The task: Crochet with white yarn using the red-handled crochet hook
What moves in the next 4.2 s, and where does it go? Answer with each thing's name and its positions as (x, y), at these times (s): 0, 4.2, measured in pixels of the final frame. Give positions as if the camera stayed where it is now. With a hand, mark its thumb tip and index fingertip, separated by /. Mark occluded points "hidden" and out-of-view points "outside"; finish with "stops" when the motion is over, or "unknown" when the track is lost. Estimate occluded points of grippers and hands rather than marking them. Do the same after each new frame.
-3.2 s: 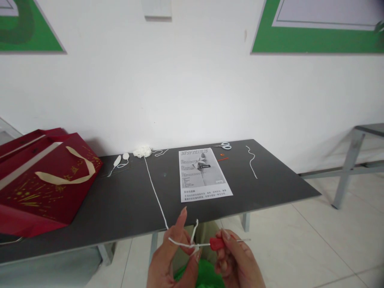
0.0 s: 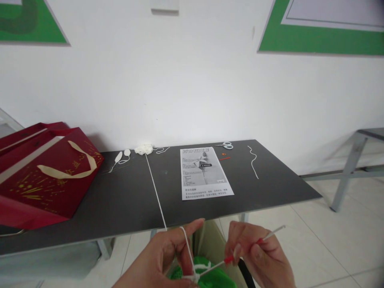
small white crochet piece with working yarn: (193, 278) outside
left hand: (201, 286)/(201, 224) outside/(210, 230)
right hand: (251, 245)/(239, 257) (259, 245)/(250, 253)

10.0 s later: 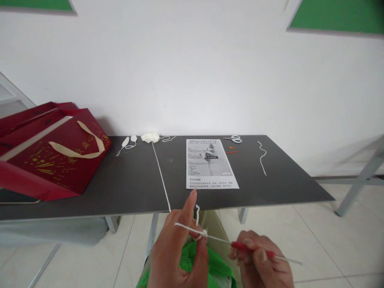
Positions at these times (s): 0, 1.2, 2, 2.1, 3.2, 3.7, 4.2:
red-handled crochet hook: (251, 250) (228, 232) (229, 229) (230, 229) (260, 246) (258, 248) (256, 250)
small white crochet piece with working yarn: (204, 234) (209, 239) (210, 243) (210, 243) (209, 242) (208, 238) (208, 237)
left hand: (198, 232)/(193, 191) (202, 237)/(198, 195) (198, 237)/(203, 198) (199, 237)/(204, 197) (201, 240)/(204, 194) (201, 237)/(204, 193) (205, 234)/(197, 190)
right hand: (253, 246)/(246, 242) (234, 226)/(231, 227) (236, 221)/(233, 225) (237, 221)/(234, 226) (265, 243)/(258, 243) unknown

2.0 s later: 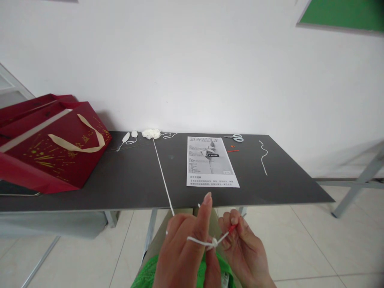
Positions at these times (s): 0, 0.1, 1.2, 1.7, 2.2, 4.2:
red-handled crochet hook: (232, 229) (233, 229) (264, 248) (262, 250) (261, 251) (234, 233)
left hand: (201, 237)/(209, 197) (202, 237)/(209, 197) (204, 240)/(210, 194) (203, 237)/(209, 192) (208, 233)/(201, 189) (208, 240)/(203, 191)
right hand: (239, 221)/(236, 225) (241, 221)/(237, 226) (270, 245)/(262, 245) unknown

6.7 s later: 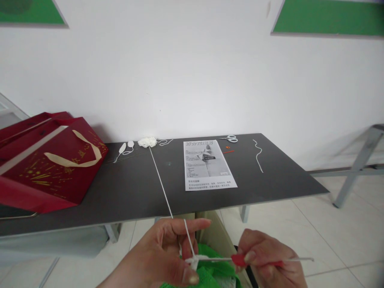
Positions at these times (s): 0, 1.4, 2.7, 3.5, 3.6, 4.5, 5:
red-handled crochet hook: (255, 260) (225, 233) (217, 249) (244, 249) (244, 250) (249, 267) (251, 266)
small white crochet piece with working yarn: (194, 262) (194, 238) (198, 233) (191, 248) (190, 250) (184, 265) (185, 267)
left hand: (206, 281)/(208, 225) (199, 240)/(198, 208) (205, 238)/(197, 206) (200, 261)/(200, 223) (199, 263)/(200, 226) outside/(199, 239) outside/(199, 240)
right hand: (263, 266)/(251, 262) (224, 222)/(219, 230) (220, 272)/(213, 260) (248, 251)/(240, 248) (248, 252)/(241, 249) (249, 278)/(239, 276) (252, 275)/(241, 274)

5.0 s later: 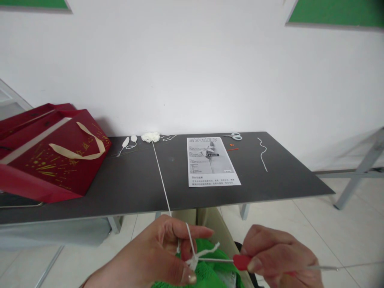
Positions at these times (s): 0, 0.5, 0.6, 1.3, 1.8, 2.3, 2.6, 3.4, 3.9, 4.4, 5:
red-handled crochet hook: (264, 265) (249, 242) (246, 238) (237, 232) (242, 240) (244, 243) (248, 244) (236, 237) (230, 233) (223, 234) (223, 229)
small white crochet piece with working yarn: (193, 262) (192, 262) (193, 260) (195, 248) (193, 238) (194, 240) (195, 237) (201, 238) (202, 236) stops
left hand: (198, 286)/(206, 236) (195, 276)/(201, 237) (196, 272)/(202, 235) (206, 257)/(206, 225) (206, 242)/(201, 215) (203, 242)/(198, 213) (203, 239)/(199, 212) (207, 234)/(204, 210) (210, 236)/(200, 201) (205, 230)/(183, 190) (208, 233)/(201, 207)
right hand: (265, 274)/(253, 273) (254, 239)/(246, 239) (249, 232)/(242, 235) (237, 222)/(234, 228) (244, 237)/(237, 232) (247, 243)/(240, 239) (250, 243)/(243, 238) unknown

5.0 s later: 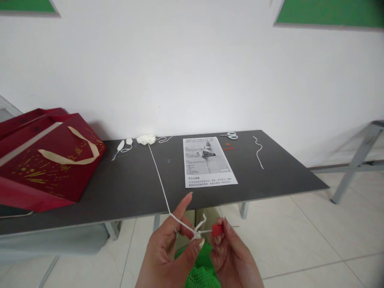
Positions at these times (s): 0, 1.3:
red-handled crochet hook: (218, 230) (228, 230)
small white crochet piece with working yarn: (197, 235) (210, 235)
left hand: (202, 234)/(195, 208) (215, 231)/(201, 195)
right hand: (224, 223)/(217, 223) (210, 246)/(216, 226)

